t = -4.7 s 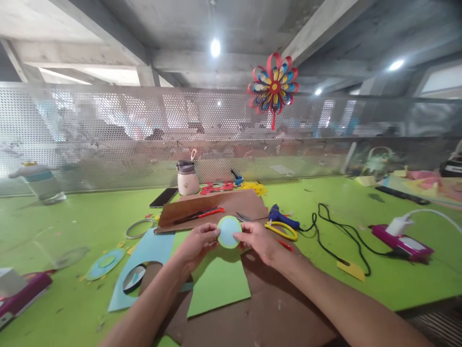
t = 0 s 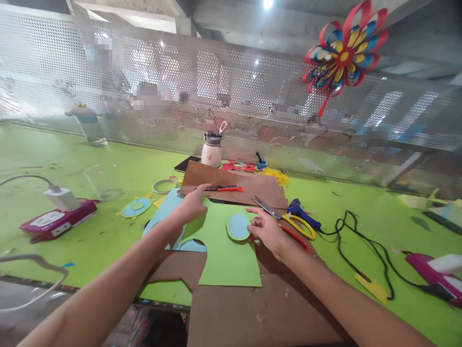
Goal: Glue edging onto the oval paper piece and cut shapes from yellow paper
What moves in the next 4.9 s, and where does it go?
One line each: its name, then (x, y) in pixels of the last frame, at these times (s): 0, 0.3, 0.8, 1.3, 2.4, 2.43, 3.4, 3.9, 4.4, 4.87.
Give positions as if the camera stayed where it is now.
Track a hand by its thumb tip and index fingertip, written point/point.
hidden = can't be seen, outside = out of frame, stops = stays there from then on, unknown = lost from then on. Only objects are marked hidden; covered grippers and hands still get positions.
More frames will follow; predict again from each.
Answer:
light blue paper oval with green edging: (239, 227) (237, 226) (236, 225) (238, 217) (236, 215) (236, 215) (228, 221) (225, 219) (229, 217) (226, 220)
left hand: (203, 209)/(211, 186) (204, 205)/(212, 199) (227, 217)/(227, 210) (237, 205)/(234, 198) (238, 203)/(232, 208) (238, 204)/(232, 208) (232, 211)/(229, 209) (221, 205)/(222, 204) (229, 213)/(228, 211) (211, 175)/(209, 172)
right hand: (247, 227)/(245, 211) (244, 226)/(243, 212) (244, 227)/(243, 212) (245, 219)/(247, 207) (243, 215)/(244, 208) (243, 216)/(244, 208) (253, 210)/(255, 200) (245, 221)/(241, 212) (255, 216)/(245, 213) (295, 211)/(292, 203)

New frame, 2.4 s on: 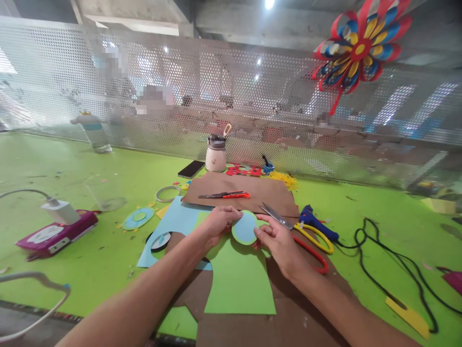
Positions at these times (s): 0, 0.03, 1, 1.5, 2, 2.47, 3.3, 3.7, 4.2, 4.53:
light blue paper oval with green edging: (245, 227) (245, 228) (236, 233) (232, 231) (236, 228) (235, 236) stops
left hand: (247, 214)/(240, 219) (247, 214)/(240, 219) (240, 221)/(237, 219) (228, 215)/(229, 213) (237, 224)/(236, 221) (218, 190)/(215, 184) (210, 341)/(249, 320) (198, 337)/(236, 314) outside/(220, 322) (218, 263)/(222, 250)
right hand: (253, 228)/(254, 218) (254, 228)/(254, 219) (264, 220)/(264, 209) (255, 233)/(250, 222) (267, 230)/(255, 226) (313, 225)/(309, 215) outside/(279, 307) (303, 336)/(280, 315) outside/(274, 340) outside/(274, 334)

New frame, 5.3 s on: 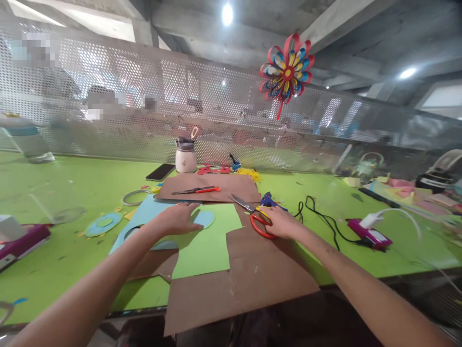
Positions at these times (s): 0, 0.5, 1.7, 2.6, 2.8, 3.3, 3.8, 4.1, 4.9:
large yellow paper sheet: hidden hidden hidden (180, 260) (180, 260) (180, 260) (189, 243) (179, 261) (178, 294)
large brown paper sheet: (238, 275) (238, 275) (238, 275) (239, 245) (240, 243) (231, 235) (241, 232) (237, 232) (237, 238)
left hand: (203, 226)/(200, 205) (198, 226)/(200, 206) (189, 305)/(199, 263) (181, 236)/(191, 230) (180, 231)/(191, 227) (187, 223)/(192, 225) (187, 222)/(193, 221) (186, 220)/(186, 226) (183, 232)/(182, 238)
right hand: (267, 226)/(258, 211) (264, 221)/(264, 214) (269, 292)/(255, 279) (215, 278)/(209, 277) unknown

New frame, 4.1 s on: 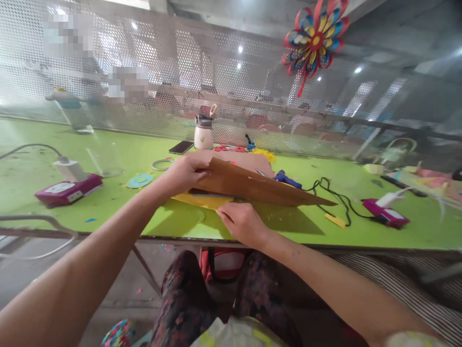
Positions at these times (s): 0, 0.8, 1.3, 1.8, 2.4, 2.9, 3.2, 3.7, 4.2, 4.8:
large yellow paper sheet: (204, 200) (203, 223) (200, 229) (200, 229) (200, 229) (209, 210) (251, 181) (372, 96) (253, 178) (243, 165)
large brown paper sheet: (253, 185) (252, 191) (252, 191) (251, 193) (249, 188) (250, 186) (252, 192) (256, 201) (256, 215) (256, 215)
small yellow paper scrap with cutout: hidden (183, 222) (178, 224) (198, 230) (294, 211) (292, 208) hidden hidden hidden hidden
left hand: (208, 173)/(208, 180) (206, 183)/(204, 189) (204, 182)/(195, 189) (202, 186)/(196, 194) (205, 182)/(194, 189) (207, 177)/(202, 185) (206, 176)/(206, 181) (200, 191)/(209, 192) (186, 198)/(185, 205) (236, 162)/(237, 161)
right hand: (221, 212)/(220, 218) (253, 253)/(247, 256) (183, 245)/(184, 226) (211, 237)/(208, 243) (299, 224)/(295, 213) (255, 224)/(240, 217) unknown

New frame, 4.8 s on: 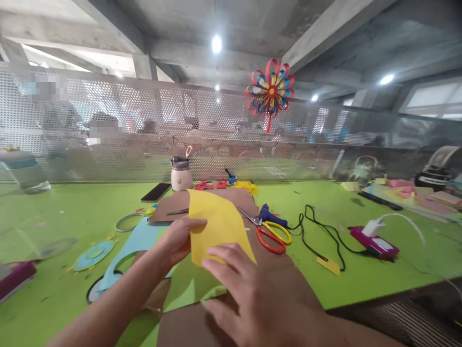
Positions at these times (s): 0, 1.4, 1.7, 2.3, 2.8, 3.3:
large yellow paper sheet: (219, 228) (244, 208) (222, 226) (217, 226) (204, 209) (203, 209)
left hand: (212, 223)/(215, 219) (229, 236)/(230, 219) (223, 231)/(225, 221) (215, 230)/(214, 218) (191, 211)/(184, 196) (188, 208)/(180, 192)
right hand: (211, 293)/(202, 256) (254, 204)/(255, 198) (247, 211)/(248, 204) (254, 217)/(251, 224) (279, 240)/(271, 230) (278, 242)/(267, 224)

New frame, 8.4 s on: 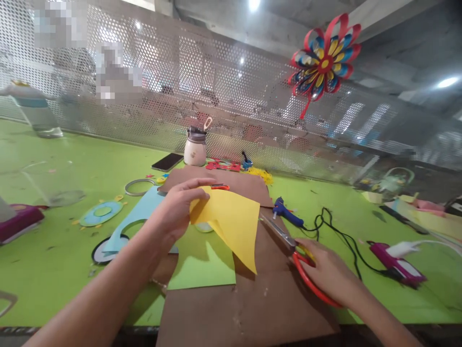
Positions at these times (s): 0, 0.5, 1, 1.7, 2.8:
large yellow paper sheet: (230, 220) (226, 233) (228, 242) (225, 222) (225, 222)
scissors with red and yellow handles: (297, 254) (288, 235) (262, 207) (262, 214) (260, 217)
small yellow paper rectangle: hidden hidden (234, 214) (240, 224) (239, 232)
left hand: (214, 197)/(219, 183) (209, 188)/(203, 169) (235, 210)/(233, 189) (222, 202)/(217, 213) (237, 225)/(231, 221)
right hand: (295, 253)/(294, 240) (286, 237)/(285, 224) (249, 207)/(246, 194) (248, 221)/(248, 204) (246, 224)/(246, 204)

